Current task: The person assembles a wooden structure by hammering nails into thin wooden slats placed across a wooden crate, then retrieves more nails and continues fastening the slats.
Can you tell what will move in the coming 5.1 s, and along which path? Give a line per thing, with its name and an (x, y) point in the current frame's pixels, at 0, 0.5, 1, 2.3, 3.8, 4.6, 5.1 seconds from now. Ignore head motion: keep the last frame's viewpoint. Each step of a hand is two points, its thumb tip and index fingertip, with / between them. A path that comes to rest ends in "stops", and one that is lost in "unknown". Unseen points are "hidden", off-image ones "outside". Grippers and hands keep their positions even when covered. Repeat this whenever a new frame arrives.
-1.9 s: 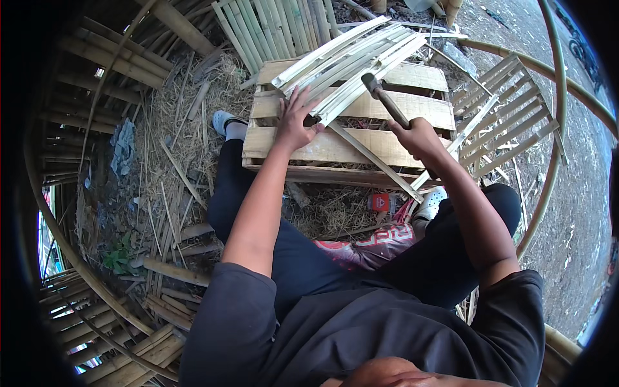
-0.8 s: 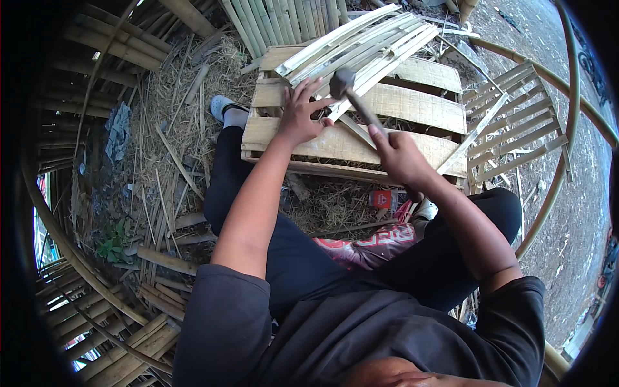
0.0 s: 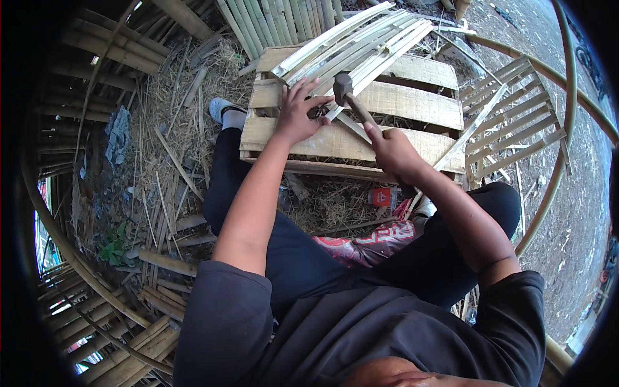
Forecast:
hammer with wooden handle: (363, 113) (376, 109) (373, 108) (385, 106) (394, 114) (417, 37) hidden
slatted wooden crate: (353, 116) (353, 116) (353, 116) (353, 116) (351, 116) (360, 93) (352, 83)
pale bamboo slat panel: (356, 54) (354, 55) (354, 54) (353, 63) (363, 55) (372, 16) hidden
left hand: (331, 121)/(332, 100) (333, 121)/(332, 98) (334, 121)/(332, 98) (323, 111)/(318, 98) (330, 174)/(331, 176) (327, 108)/(336, 100) (320, 42)/(325, 45)
right hand: (362, 121)/(378, 149) (380, 109)/(382, 131) (377, 106)/(377, 124) (389, 139)/(402, 128) (406, 126)/(417, 126) (424, 46)/(438, 42) (413, 19)/(431, 21)

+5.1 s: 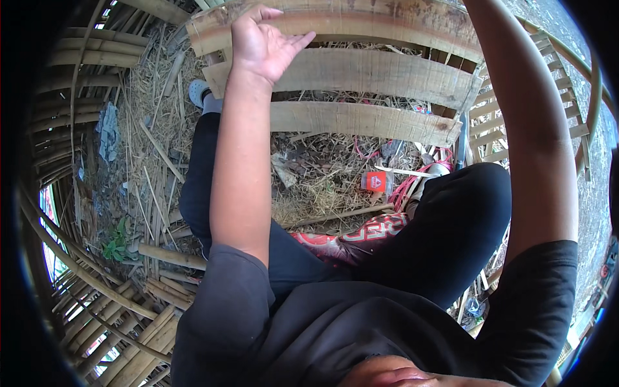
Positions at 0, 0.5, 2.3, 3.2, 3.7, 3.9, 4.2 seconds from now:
left hand: (276, 11)/(294, 13) outside (339, 166)/(338, 160) (329, 161)/(325, 158) (330, 162)/(328, 163) (327, 159)/(324, 160) (310, 142)/(298, 139)

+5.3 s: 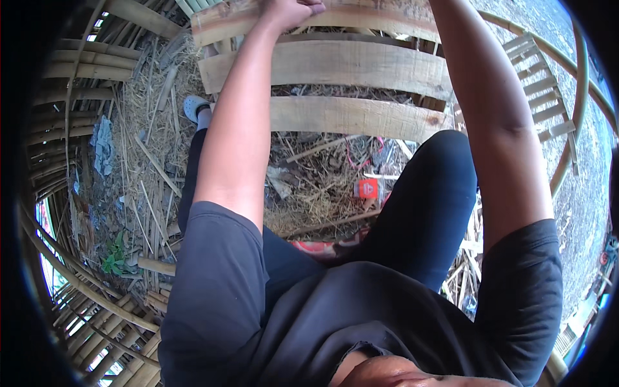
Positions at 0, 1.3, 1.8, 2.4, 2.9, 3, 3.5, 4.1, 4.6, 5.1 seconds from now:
hammer with wooden handle: hidden (363, 117) (358, 123) (359, 120) (362, 121) (362, 121) (363, 120) (363, 120) (360, 122) (377, 141)
slatted wooden crate: (334, 63) (333, 138) (339, 140) (333, 140) (329, 139) (329, 138) stops
pale bamboo slat panel: hidden (323, 49) (321, 55) (313, 56) (306, 62) (306, 61) (318, 54) (318, 54) (338, 43) (342, 55)
clear plastic cup with red label: (368, 189) hidden (364, 194) (368, 230) (377, 265) (375, 261) (276, 211) (307, 204) (299, 213) (280, 229)
left hand: (322, 7)/outside (372, 205)/(378, 199) (344, 200)/(351, 197) (333, 243)/(343, 241) (336, 282)/(344, 282) (332, 275)/(341, 275) (259, 218)/(260, 214) (297, 217)/(298, 211) (294, 220)/(294, 213) (292, 207)/(292, 206)
right hand: outside (359, 153)/(380, 141) (352, 156)/(375, 146) (359, 158)/(376, 147) (357, 161)/(380, 149) (357, 161)/(380, 149) (355, 164)/(381, 147) (359, 157)/(381, 146) (355, 161)/(380, 147) (391, 172)/(398, 166)

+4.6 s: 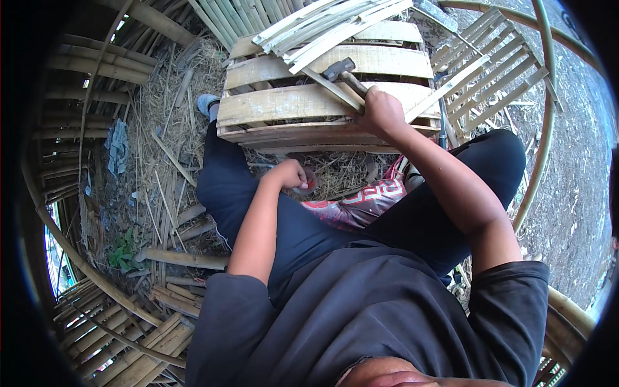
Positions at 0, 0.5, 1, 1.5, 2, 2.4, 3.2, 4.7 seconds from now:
hammer with wooden handle: (354, 84) (370, 96) (366, 95) stops
slatted wooden crate: (327, 92) (330, 93) (322, 98) (321, 100) (322, 102) (320, 101) (317, 102) (323, 100)
pale bamboo slat panel: (331, 24) (335, 32) (312, 55) (307, 60) (309, 63) (312, 69) (317, 71) (310, 49)
clear plastic cup with red label: (307, 181) (287, 184) (287, 184) (288, 184) (309, 170) (324, 206) (254, 179) (266, 173)
left hand: (302, 188)/(302, 183) (299, 156)/(299, 156) (277, 182)/(274, 184) (282, 188)/(277, 188) (306, 207)/(307, 205) (318, 235)/(319, 234) (244, 183)/(240, 179) (255, 182)/(253, 181)
right hand: (353, 117)/(373, 104) (385, 123)/(391, 117) (358, 119)/(398, 125) (356, 120)/(394, 126) (357, 121)/(395, 128) (358, 120)/(397, 125) (358, 120)/(398, 124) (355, 123)/(386, 121)

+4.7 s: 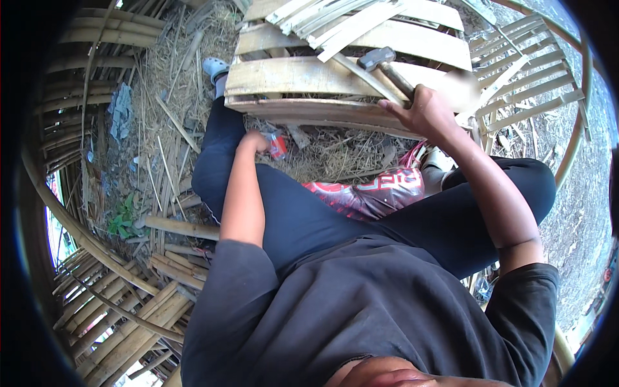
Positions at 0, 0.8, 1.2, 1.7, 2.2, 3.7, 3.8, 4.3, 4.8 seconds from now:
hammer with wooden handle: (397, 79) (407, 82) (414, 64) (409, 61) (407, 65) (402, 65) (400, 62) (381, 49) (371, 70)
slatted wooden crate: (348, 73) (356, 60) stops
pale bamboo slat panel: (340, 15) (372, 0) (371, 3) (371, 2) (371, 2) (368, 3) (369, 2) outside outside
clear plastic cup with red label: (277, 146) hidden hidden hidden hidden hidden hidden (272, 132) (272, 132)
left hand: (264, 152)/(261, 150) (340, 53)/(338, 46) (337, 53)/(332, 42) (322, 47)/(321, 39) (320, 53)/(326, 44) (337, 57)/(334, 49) (337, 57)/(334, 50) (336, 56)/(330, 58) (339, 59)/(334, 53)
right hand: (383, 105)/(416, 107) (398, 108)/(427, 108) (402, 78)/(437, 107) (397, 69)/(433, 103) (395, 73)/(431, 104) (392, 74)/(427, 103) (394, 69)/(423, 98) (373, 63)/(398, 90) (384, 99)/(396, 97)

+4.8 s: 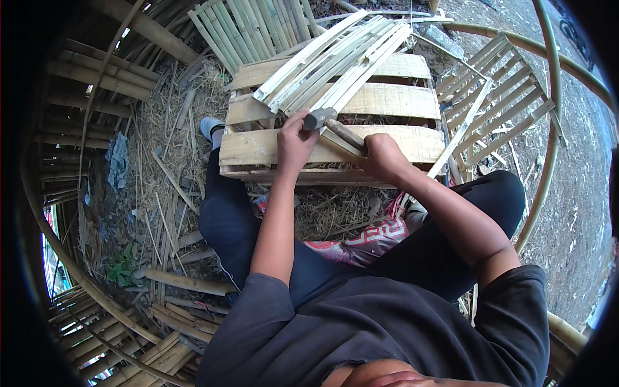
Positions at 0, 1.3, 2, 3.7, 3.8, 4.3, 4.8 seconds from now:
hammer with wooden handle: (346, 134) (345, 106) (348, 115) (343, 106) (345, 108) (335, 115) (340, 118)
pale bamboo slat panel: (337, 64) (323, 56) stops
left hand: (317, 128)/(312, 123) (328, 121)/(320, 124) stops
right hand: (360, 160)/(371, 156) (348, 116)/(372, 143) (348, 117)/(374, 141) (348, 116)/(365, 149) (348, 118)/(367, 148) (341, 128)/(367, 149) (344, 127)/(369, 150)

